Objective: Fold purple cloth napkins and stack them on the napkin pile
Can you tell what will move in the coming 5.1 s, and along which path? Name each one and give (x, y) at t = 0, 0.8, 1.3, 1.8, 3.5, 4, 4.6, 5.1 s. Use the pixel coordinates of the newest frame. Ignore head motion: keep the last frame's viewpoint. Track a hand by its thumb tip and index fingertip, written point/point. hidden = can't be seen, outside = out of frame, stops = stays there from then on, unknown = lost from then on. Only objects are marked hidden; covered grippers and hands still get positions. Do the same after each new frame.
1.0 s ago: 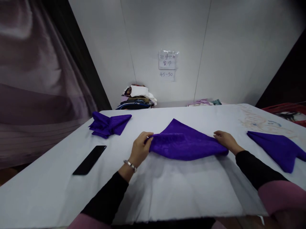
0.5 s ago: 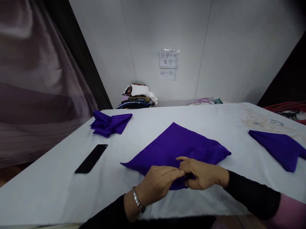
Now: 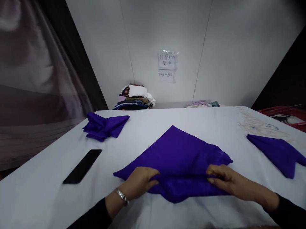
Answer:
purple cloth napkin: (176, 162) (172, 119) (187, 169) (186, 164) (172, 160) (168, 158) (168, 145) (168, 148)
left hand: (157, 183)/(161, 176) (107, 114)/(111, 110) (134, 205)/(136, 209) (129, 217)/(136, 216) unknown
right hand: (209, 176)/(213, 182) (248, 134)/(240, 126) unknown

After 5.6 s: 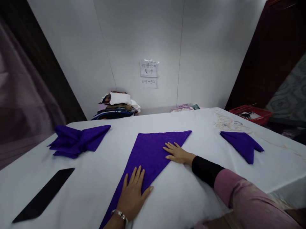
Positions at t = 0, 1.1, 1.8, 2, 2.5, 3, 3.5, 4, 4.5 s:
left hand: (150, 187)/(144, 170) (149, 190)/(146, 171) (154, 189)/(146, 171) (154, 189)/(146, 170) (134, 227)/(122, 200) (112, 227)/(107, 208) (141, 219)/(132, 193) (138, 212)/(132, 189) (153, 190)/(149, 170)
right hand: (167, 156)/(164, 147) (179, 135)/(178, 131) (152, 181)/(146, 167) (153, 182)/(147, 168) (154, 181)/(148, 168) (154, 181)/(148, 168) (144, 217)/(134, 193) (170, 153)/(166, 144) (155, 149)/(153, 142)

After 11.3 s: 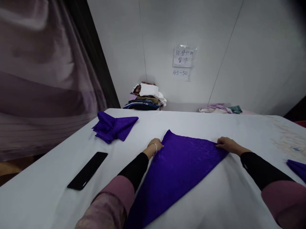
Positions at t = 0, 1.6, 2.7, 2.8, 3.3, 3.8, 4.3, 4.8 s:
purple cloth napkin: (177, 165) (195, 161) (190, 159) stops
left hand: (163, 147)/(161, 145) (141, 174)/(140, 176) (136, 182)/(137, 185) (136, 182)/(137, 184) (137, 184)/(138, 189) (137, 187)/(136, 193) (134, 186)/(133, 187) (134, 183)/(134, 174)

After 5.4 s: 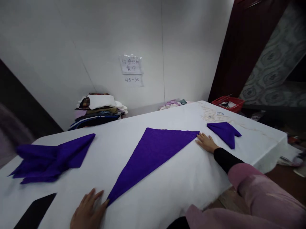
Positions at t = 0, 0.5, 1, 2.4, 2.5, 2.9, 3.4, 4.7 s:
left hand: (104, 201)/(102, 193) (138, 177)/(134, 165) (140, 181)/(136, 167) unknown
right hand: (196, 141)/(195, 136) (159, 169)/(156, 155) (190, 137)/(190, 132) (151, 129)/(150, 129) (151, 128)/(149, 129) (149, 130)/(148, 131) (149, 130)/(148, 130) (147, 142)/(147, 134)

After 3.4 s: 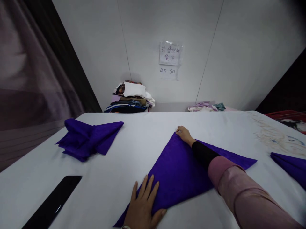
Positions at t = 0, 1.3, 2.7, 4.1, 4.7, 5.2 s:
purple cloth napkin: (184, 169) (184, 169) (184, 169) (186, 164) (194, 169) (194, 169)
right hand: (177, 133)/(176, 133) (175, 149)/(175, 138) (187, 199)/(181, 168) (202, 165)/(196, 151) (207, 168)/(202, 153) (188, 194)/(180, 174)

